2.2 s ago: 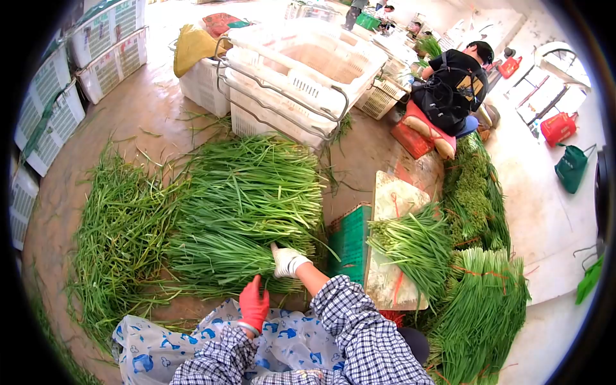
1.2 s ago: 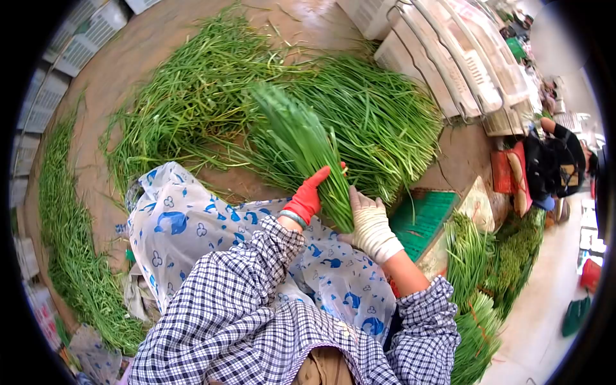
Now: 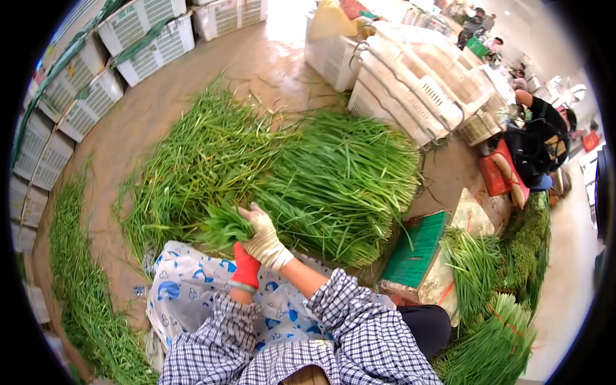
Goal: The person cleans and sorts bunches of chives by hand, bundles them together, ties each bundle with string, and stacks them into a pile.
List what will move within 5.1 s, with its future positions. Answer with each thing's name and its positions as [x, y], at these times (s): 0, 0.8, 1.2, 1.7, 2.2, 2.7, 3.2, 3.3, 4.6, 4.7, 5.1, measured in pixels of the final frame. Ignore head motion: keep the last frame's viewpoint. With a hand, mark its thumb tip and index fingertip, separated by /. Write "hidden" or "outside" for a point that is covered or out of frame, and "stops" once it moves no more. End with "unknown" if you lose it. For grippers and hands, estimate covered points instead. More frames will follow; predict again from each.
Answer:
bunch of green chives: [227, 227] [234, 263] [245, 315] [239, 292] [230, 304] [238, 304] [251, 314] [255, 318] [263, 318] [257, 318] [254, 322]
left hand: [252, 231]/[249, 217] [249, 310]/[258, 298] [254, 376]/[258, 360] [246, 349]/[235, 323] [243, 365]/[235, 338] [241, 359]/[224, 326] [241, 361]/[226, 330] [240, 362]/[232, 331] [240, 357]/[236, 331] [240, 358]/[235, 330] [244, 356]/[231, 328]
right hand: [239, 236]/[235, 208] [291, 305]/[287, 263] [298, 214]/[278, 206] [253, 286]/[273, 239] [283, 117]/[285, 99] [251, 199]/[259, 197] [266, 225]/[272, 222] [258, 188]/[268, 178] [241, 237]/[251, 220] [273, 286]/[291, 271] [262, 301]/[258, 288]

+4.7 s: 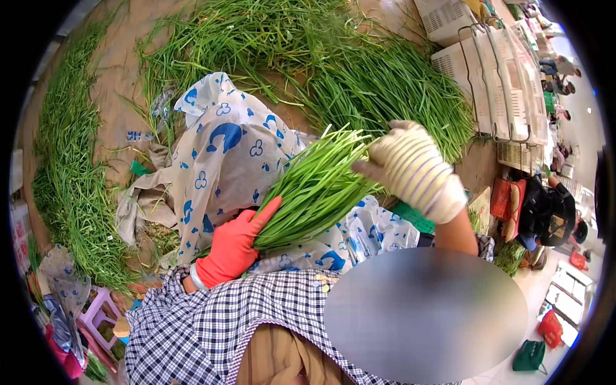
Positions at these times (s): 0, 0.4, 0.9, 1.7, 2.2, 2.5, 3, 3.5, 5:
bunch of green chives: [308, 194] [304, 198] [313, 193] [312, 195] [313, 194] [314, 196] [316, 206] [309, 188] [270, 173]
left hand: [257, 239]/[278, 201] [263, 237]/[275, 197] [265, 237]/[271, 197] [257, 240]/[277, 208] [254, 241]/[278, 213] [256, 240]/[280, 214] [256, 239]/[282, 216] [265, 239]/[265, 199] [255, 255]/[267, 221]
right hand: [362, 164]/[386, 157] [329, 175]/[327, 160] [404, 68]/[410, 46] [387, 133]/[388, 130] [347, 163]/[341, 154] [357, 139]/[352, 130] [296, 153]/[314, 147] [365, 68]/[359, 43] [348, 82]/[355, 71]

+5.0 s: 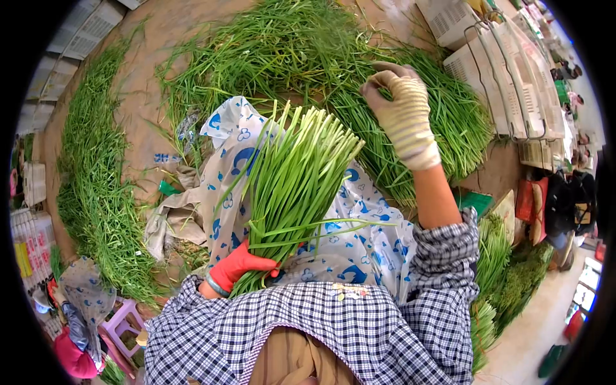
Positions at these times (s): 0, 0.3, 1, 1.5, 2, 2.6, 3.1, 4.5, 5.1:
left hand: [278, 267]/[291, 235] [274, 266]/[290, 235] [276, 264]/[290, 232] [277, 268]/[287, 237] [272, 269]/[284, 240] [272, 270]/[286, 240] [272, 270]/[285, 240] [257, 268]/[279, 245] [252, 266]/[281, 250]
right hand: [357, 99]/[363, 88] [343, 84]/[347, 77] [312, 160]/[327, 128] [365, 86]/[361, 85] [311, 134]/[315, 123] [316, 145]/[308, 135] [318, 147]/[309, 132] [465, 13]/[460, 4] [362, 205]/[353, 169]

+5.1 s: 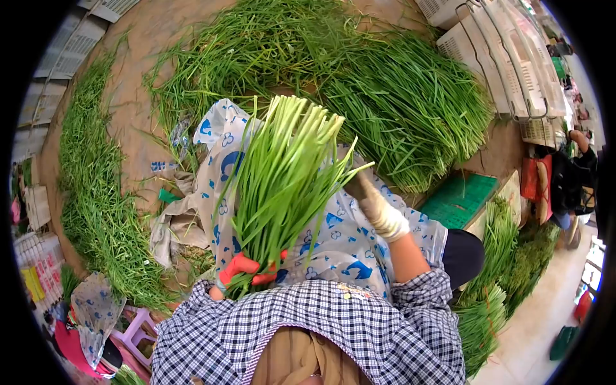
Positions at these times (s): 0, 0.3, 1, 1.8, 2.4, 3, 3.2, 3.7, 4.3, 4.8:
bunch of green chives: [282, 186] [283, 201] [282, 211] [286, 216] [330, 205] [420, 368] [314, 345] [337, 257] [325, 250] [322, 251]
left hand: [253, 271]/[281, 251] [272, 267]/[275, 246] [336, 166]/[333, 94] [332, 161]/[337, 111] [375, 92]/[366, 40] unknown
right hand: [361, 199]/[349, 161] [332, 142]/[333, 130] [340, 136]/[336, 127] [341, 145]/[341, 138] [356, 98]/[369, 76] [540, 299]/[555, 283] [460, 200]/[405, 146] [407, 218]/[382, 197] [359, 247]/[382, 221] [506, 142]/[498, 131]

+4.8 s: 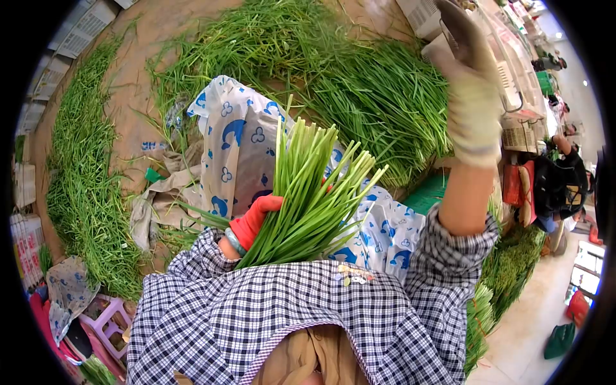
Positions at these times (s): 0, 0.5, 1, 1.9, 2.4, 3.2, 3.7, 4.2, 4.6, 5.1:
bunch of green chives: [306, 200] [309, 200] [327, 213] [321, 206] [317, 204] [303, 198] [312, 200] [314, 203] [323, 204] [348, 239]
left hand: [284, 201]/[323, 184] [280, 197]/[310, 189] [307, 235]/[335, 215] [304, 225]/[325, 196] [292, 233]/[326, 212] [290, 213]/[326, 204] [288, 215]/[323, 203] [300, 220]/[324, 209] [307, 227]/[332, 207] [346, 244]/[359, 243]
right hand: [456, 63]/[446, 53] [388, 189]/[371, 185] [410, 153]/[393, 141] [386, 189]/[370, 175] [428, 190]/[434, 155] [340, 171]/[360, 164] [389, 63]/[398, 45] [340, 145]/[334, 139] [419, 197]/[363, 153] [419, 215]/[393, 111]

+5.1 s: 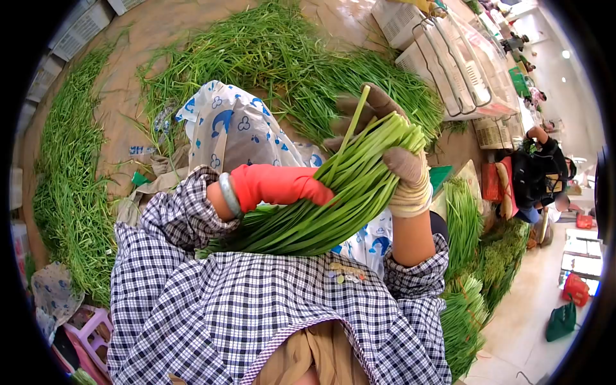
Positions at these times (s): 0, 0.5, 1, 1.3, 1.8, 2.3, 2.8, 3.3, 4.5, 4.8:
bunch of green chives: [332, 197] [408, 175] [417, 144] [375, 177] [342, 176] [339, 181] [339, 182] [336, 181] [328, 169] [338, 160]
left hand: [331, 211]/[343, 213] [308, 186]/[321, 147] [454, 142]/[453, 81] [372, 120]/[428, 142] [328, 108]/[375, 128] [321, 111]/[365, 125] [318, 115]/[359, 133] [323, 111]/[363, 131] [320, 121]/[353, 127] [346, 133]/[362, 120]
right hand: [390, 148]/[362, 84] [521, 138]/[521, 113] outside [372, 35]/[390, 16] [345, 195]/[344, 186] [350, 182]/[353, 159] [373, 156]/[368, 148] [315, 215]/[343, 203] [369, 12]/outside [360, 83]/[368, 64]

